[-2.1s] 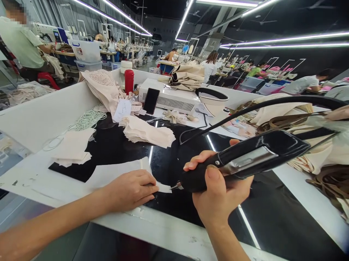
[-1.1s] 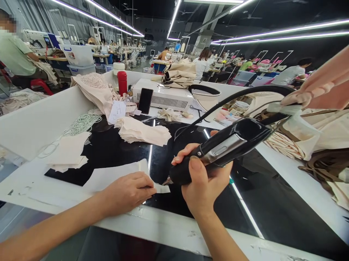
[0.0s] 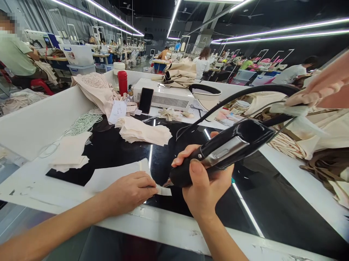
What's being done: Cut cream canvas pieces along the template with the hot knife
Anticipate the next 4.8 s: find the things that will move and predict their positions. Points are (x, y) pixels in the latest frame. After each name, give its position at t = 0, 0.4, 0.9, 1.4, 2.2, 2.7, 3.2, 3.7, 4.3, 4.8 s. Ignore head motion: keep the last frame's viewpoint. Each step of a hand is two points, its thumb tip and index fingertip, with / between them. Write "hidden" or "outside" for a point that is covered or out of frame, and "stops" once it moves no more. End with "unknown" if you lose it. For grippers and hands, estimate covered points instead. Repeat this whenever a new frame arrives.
black hot knife: (221, 151) (208, 152) (223, 153) (229, 156) (218, 161) (218, 162) (236, 165) (231, 158) (210, 142) (191, 135)
cream fabric piece with curved tail: (120, 176) (120, 176) (121, 176) (121, 175) (120, 176) (120, 175) (119, 175) (142, 174) (136, 189) (132, 189)
left hand: (152, 193)/(158, 194) (152, 192)/(158, 194) (152, 192)/(158, 193) (152, 192)/(158, 193) (152, 192)/(157, 194) (152, 192)/(157, 194) (151, 193)/(157, 193) (142, 182)/(149, 181) (150, 177)/(155, 170) (144, 181)/(149, 171)
right hand: (187, 155)/(204, 148) (178, 155)/(195, 150) (188, 155)/(205, 148) (191, 158)/(210, 146) (185, 165)/(202, 155) (184, 165)/(201, 155) (202, 166)/(227, 145) (197, 160)/(213, 153) (188, 142)/(202, 138) (171, 138)/(184, 128)

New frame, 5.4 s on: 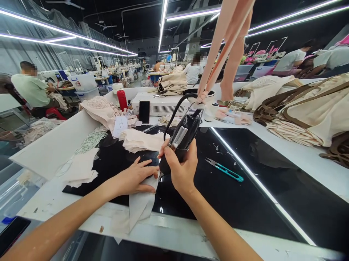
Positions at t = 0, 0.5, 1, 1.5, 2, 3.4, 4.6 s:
black hot knife: (181, 141) (182, 145) (184, 145) (186, 144) (192, 148) (175, 136) (179, 141)
cream fabric piece with curved tail: (141, 201) (140, 203) (142, 203) (148, 198) (148, 196) (147, 202) (146, 203)
left hand: (153, 192)/(156, 182) (153, 195)/(159, 181) (153, 196)/(160, 178) (143, 193)/(150, 193) (148, 178)/(157, 176) (149, 183)/(154, 181) (148, 185)/(153, 185)
right hand: (164, 146)/(174, 136) (163, 151)/(172, 144) unknown

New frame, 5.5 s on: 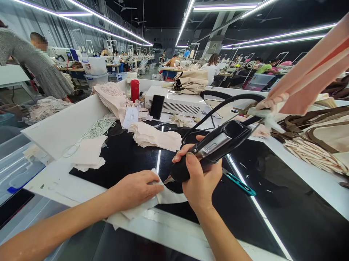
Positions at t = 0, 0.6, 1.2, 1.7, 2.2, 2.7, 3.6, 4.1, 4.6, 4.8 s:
black hot knife: (209, 150) (215, 154) (252, 168) (255, 168) (237, 165) (228, 163) (252, 153) stops
cream fabric piece with curved tail: (150, 199) (152, 200) (146, 180) (144, 184) (142, 184) (141, 184) (153, 200) (167, 139) (157, 138) (157, 137)
left hand: (157, 190)/(161, 189) (154, 190)/(162, 190) (168, 194)/(171, 195) (164, 200)/(171, 201) (161, 199)/(173, 201) (165, 201)/(171, 199) (163, 185)/(163, 186) (160, 121)/(162, 120) (145, 124)/(143, 123) (121, 128)/(117, 128)
right hand: (184, 151)/(198, 140) (188, 155)/(201, 145) (212, 164)/(228, 153) (212, 165)/(229, 153) (198, 163)/(214, 152) (194, 162)/(210, 150) (227, 174)/(246, 168) (171, 146)/(167, 147) (168, 131)/(168, 131) (162, 140)/(159, 138)

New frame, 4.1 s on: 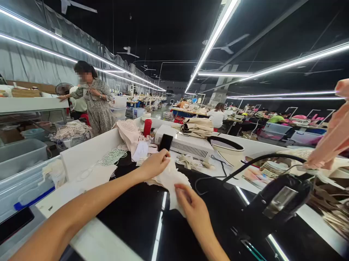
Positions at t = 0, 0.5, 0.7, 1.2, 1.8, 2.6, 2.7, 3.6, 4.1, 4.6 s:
cream fabric piece with curved tail: (172, 181) (162, 177) stops
cream fabric piece with seam: (98, 176) (98, 176) (98, 176) (97, 180) (124, 246) hidden hidden hidden outside (138, 220)
left hand: (167, 160)/(169, 159) (152, 160)/(150, 158) (129, 160)/(126, 159) (106, 172)/(103, 171) (134, 229)/(134, 232) (125, 253)/(125, 243) (126, 260)/(122, 253) (149, 260)/outside (144, 225)/(141, 238) outside/(166, 248)
right hand: (176, 189)/(172, 189) (174, 171)/(174, 171) (168, 181)/(164, 178) (147, 211)/(142, 214) (139, 208)/(142, 198) outside/(133, 247) outside/(134, 244) outside outside (179, 215)/(164, 206)

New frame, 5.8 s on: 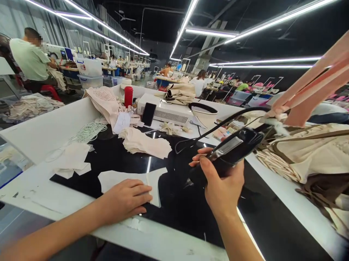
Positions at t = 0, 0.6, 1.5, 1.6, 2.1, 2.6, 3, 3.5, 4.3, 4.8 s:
black hot knife: (228, 154) (229, 178) (215, 175) (215, 175) (215, 174) (212, 173) (210, 174) (212, 174) (212, 173) (210, 172)
left hand: (146, 209)/(151, 200) (157, 210)/(155, 209) (157, 199)/(158, 203) (157, 198)/(158, 202) (154, 203)/(156, 206) (155, 209)/(156, 203) (154, 208)/(154, 203) (154, 207)/(155, 202) stops
right hand: (200, 154)/(213, 150) (199, 184)/(204, 169) (186, 183)/(197, 166) (186, 183)/(197, 166) (185, 183)/(197, 167) (186, 180)/(198, 166) (184, 180)/(197, 166) (184, 180)/(197, 166) (185, 177)/(199, 165) (183, 174)/(196, 164)

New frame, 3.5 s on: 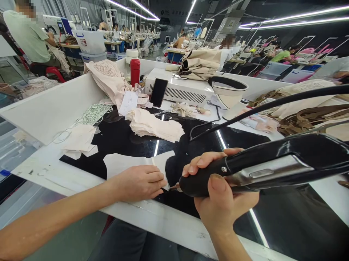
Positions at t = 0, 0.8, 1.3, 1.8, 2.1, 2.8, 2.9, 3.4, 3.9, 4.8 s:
black hot knife: (266, 166) (265, 163) (255, 161) (259, 161) (262, 161) (258, 162) (258, 162) (248, 161) (272, 150) (255, 147)
cream fabric piece with seam: (137, 164) (137, 163) (138, 163) (138, 163) (137, 163) (137, 163) (137, 163) (135, 163) (135, 171) (131, 172)
left hand: (164, 190)/(165, 185) (162, 188)/(164, 186) (164, 188)/(165, 185) (164, 188)/(164, 186) (164, 188)/(164, 186) (165, 188)/(164, 186) (164, 188)/(164, 186) (162, 188)/(167, 182) (166, 190)/(171, 189) (174, 182)/(178, 179)
right hand: (208, 168)/(226, 151) (209, 165)/(228, 151) (206, 161)/(223, 149) (207, 164)/(224, 148) (209, 163)/(226, 148) (204, 163)/(221, 149) (204, 163)/(221, 149) (206, 159)/(223, 147) (231, 144)/(249, 139) (216, 146)/(234, 141)

